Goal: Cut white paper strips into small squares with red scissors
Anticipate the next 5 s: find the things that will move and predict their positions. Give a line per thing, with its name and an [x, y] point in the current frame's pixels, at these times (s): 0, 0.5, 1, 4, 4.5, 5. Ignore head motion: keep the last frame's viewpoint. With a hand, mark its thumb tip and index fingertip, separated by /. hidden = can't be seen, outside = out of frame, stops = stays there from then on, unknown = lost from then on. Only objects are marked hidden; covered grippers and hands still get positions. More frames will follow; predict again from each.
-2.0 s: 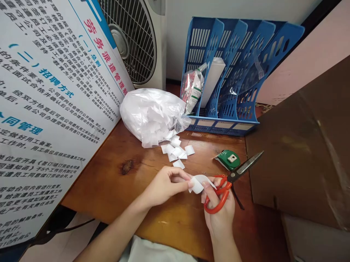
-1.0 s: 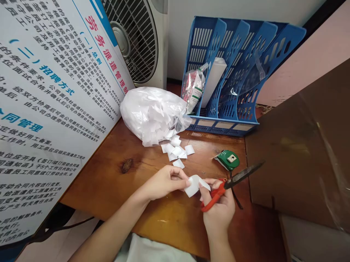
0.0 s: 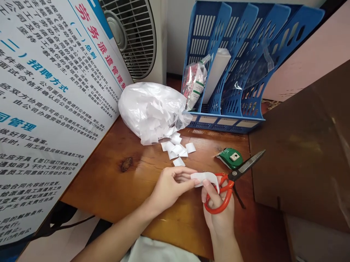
red-handled scissors: [232, 177] [228, 175] [227, 174] hidden hidden [197, 216]
white paper strip: [205, 178] [200, 180] [200, 182] [188, 186] stops
left hand: [202, 182]/[199, 174] [195, 180]/[195, 179] [196, 183]/[195, 179] [184, 183]/[185, 185] stops
right hand: [205, 179]/[213, 186] [201, 182]/[210, 187] [199, 184]/[210, 187] unknown

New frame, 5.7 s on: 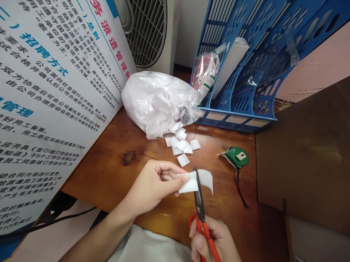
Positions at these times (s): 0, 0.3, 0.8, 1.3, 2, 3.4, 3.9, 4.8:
red-handled scissors: [204, 209] [205, 207] [217, 168] [218, 163] stops
white paper strip: [192, 182] [181, 173] [180, 169] [182, 170] [184, 161] [192, 165] [194, 164] [187, 157]
small white paper square: hidden [193, 164] [193, 164] [193, 164] [201, 162] [196, 166] [197, 164] [215, 158]
small white paper square: hidden hidden hidden hidden [189, 167] [179, 178] stops
left hand: [191, 178]/[190, 181] [182, 170]/[183, 171] [179, 167]/[176, 165] [180, 171]/[185, 167] [184, 166]/[183, 168] [192, 162]/[187, 164] [194, 167]/[190, 163] [183, 159]/[179, 160]

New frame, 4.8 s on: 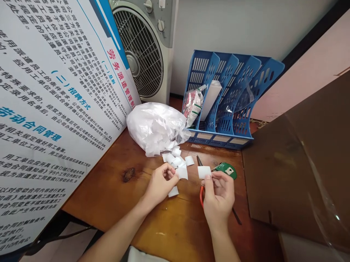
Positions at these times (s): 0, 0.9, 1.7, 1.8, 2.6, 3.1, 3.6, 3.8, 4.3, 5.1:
white paper strip: [182, 172] [184, 183] [188, 181] [190, 181] [188, 185] [187, 187] [183, 195] [182, 197] [181, 197] [176, 191]
small white paper square: [205, 172] [187, 184] [192, 182] [192, 181] [190, 186] [188, 188] [184, 197] [183, 198] [181, 199] [177, 191]
left hand: [178, 175]/[175, 176] [184, 183]/[188, 180] [188, 181]/[187, 179] [187, 180]/[187, 179] [186, 184]/[185, 183] [186, 185]/[187, 187] [185, 193]/[186, 198] [184, 195]/[186, 199] [183, 195]/[185, 201] [175, 190]/[177, 198]
right hand: [207, 176]/[210, 174] [187, 184]/[185, 179] [190, 180]/[190, 176] [190, 179]/[193, 172] [188, 185]/[188, 183] [188, 188]/[187, 184] [184, 194]/[183, 194] [182, 194]/[181, 195] [181, 194]/[180, 194] [216, 198]/[217, 193]

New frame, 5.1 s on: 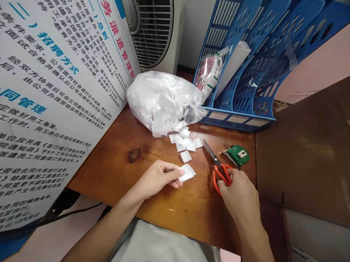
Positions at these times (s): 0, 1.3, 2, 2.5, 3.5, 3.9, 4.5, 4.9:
red-handled scissors: [217, 163] [223, 172] [232, 187] [226, 173] [235, 174] [235, 173] [230, 171] [221, 170]
white paper strip: [186, 172] [198, 185] [197, 176] [196, 180] [200, 176] [200, 172] [200, 174] [196, 174]
small white paper square: [188, 173] [199, 185] [198, 177] [197, 181] [201, 176] [201, 173] [201, 175] [198, 175]
left hand: [187, 172]/[187, 179] [204, 186]/[202, 190] [195, 172]/[196, 184] [202, 179]/[202, 185] [201, 177]/[201, 173] [198, 169]/[200, 172] [201, 177]/[199, 177] [200, 171]/[200, 179]
right hand: [224, 179]/[225, 175] [202, 180]/[211, 182] [208, 192]/[216, 196] [199, 183]/[214, 181] [200, 180]/[217, 181] [203, 176]/[217, 180] [201, 178]/[215, 179] [202, 178]/[213, 179]

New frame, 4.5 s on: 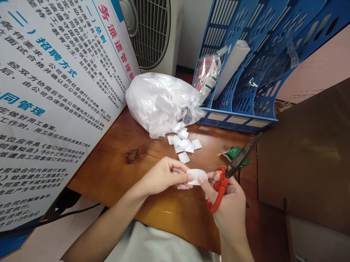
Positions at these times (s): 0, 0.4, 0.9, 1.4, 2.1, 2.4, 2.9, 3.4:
red-handled scissors: [228, 173] [218, 172] [227, 211] [222, 177] [216, 169] [234, 148] [234, 148] [219, 156]
white paper strip: [196, 176] [193, 176] [184, 174] [191, 187] [192, 185] [207, 160] [207, 161] [201, 173]
small white paper square: [197, 177] [194, 177] [187, 173] [192, 187] [193, 185] [208, 161] [208, 162] [202, 174]
left hand: [197, 179]/[196, 179] [196, 174]/[197, 181] [185, 170]/[187, 181] [197, 186]/[193, 195] [198, 184]/[192, 192] [206, 164]/[203, 161] [205, 159]/[202, 161] [205, 174]/[201, 176]
right hand: [197, 180]/[213, 182] [198, 181]/[210, 181] [207, 217]/[214, 218] [194, 192]/[209, 188] [195, 182]/[207, 181] [208, 160]/[221, 159] [214, 158]/[220, 160] [202, 171]/[212, 168]

